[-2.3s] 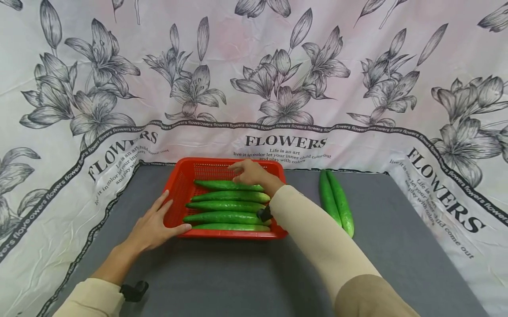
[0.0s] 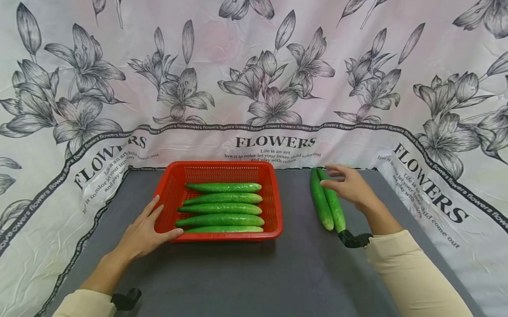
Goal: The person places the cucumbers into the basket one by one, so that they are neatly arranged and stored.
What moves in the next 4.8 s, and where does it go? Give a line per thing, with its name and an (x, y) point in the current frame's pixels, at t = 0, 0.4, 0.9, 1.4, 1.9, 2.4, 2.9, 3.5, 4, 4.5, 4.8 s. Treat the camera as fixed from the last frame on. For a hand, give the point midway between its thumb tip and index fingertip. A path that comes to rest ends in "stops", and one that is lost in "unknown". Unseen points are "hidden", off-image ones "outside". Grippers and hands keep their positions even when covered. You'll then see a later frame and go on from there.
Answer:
green cucumber: (333, 202) (333, 202) (333, 202) (333, 202) (333, 200) (337, 201) (340, 194) (321, 176) (303, 171) (274, 173) (256, 173)
right hand: (326, 173) (336, 181) (339, 192) (338, 197) (337, 199) (343, 199) (345, 193) (331, 178) (316, 173) (290, 172) (273, 172)

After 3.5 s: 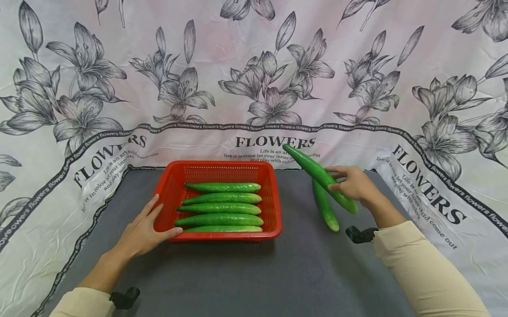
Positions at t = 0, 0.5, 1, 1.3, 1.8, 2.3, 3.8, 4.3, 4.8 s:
green cucumber: (321, 176) (303, 171) (274, 172) (256, 172) (232, 174) (221, 182) (220, 208) stops
right hand: (330, 178) (315, 173) (289, 172) (272, 172) (249, 174) (236, 182) (231, 205) (234, 189) (253, 170)

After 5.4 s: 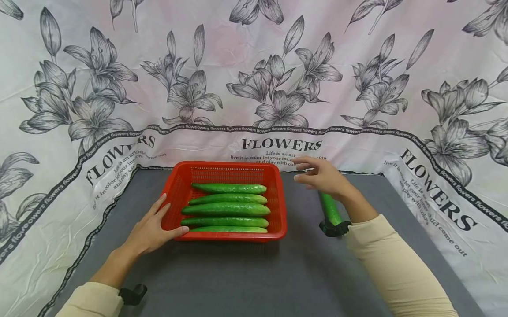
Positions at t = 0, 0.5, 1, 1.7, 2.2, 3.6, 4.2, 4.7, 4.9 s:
green cucumber: (329, 205) (329, 205) (329, 205) (329, 205) (329, 204) (329, 191) (314, 181) (294, 175) (288, 172)
right hand: (296, 169) (319, 173) (328, 181) (332, 190) (332, 199) (334, 191) (324, 183) (309, 176) (303, 174)

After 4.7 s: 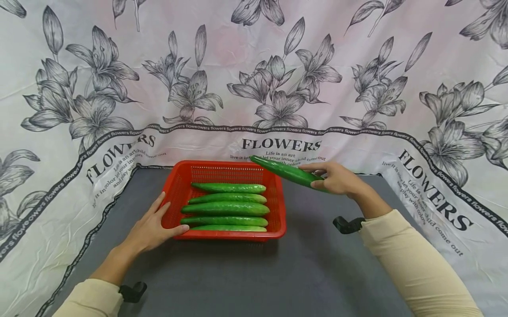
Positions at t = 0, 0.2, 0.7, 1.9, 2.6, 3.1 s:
green cucumber: (294, 174) (289, 171) (265, 165) (227, 179) (226, 193) (227, 197)
right hand: (309, 176) (303, 174) (282, 167) (241, 179) (240, 191) (239, 192)

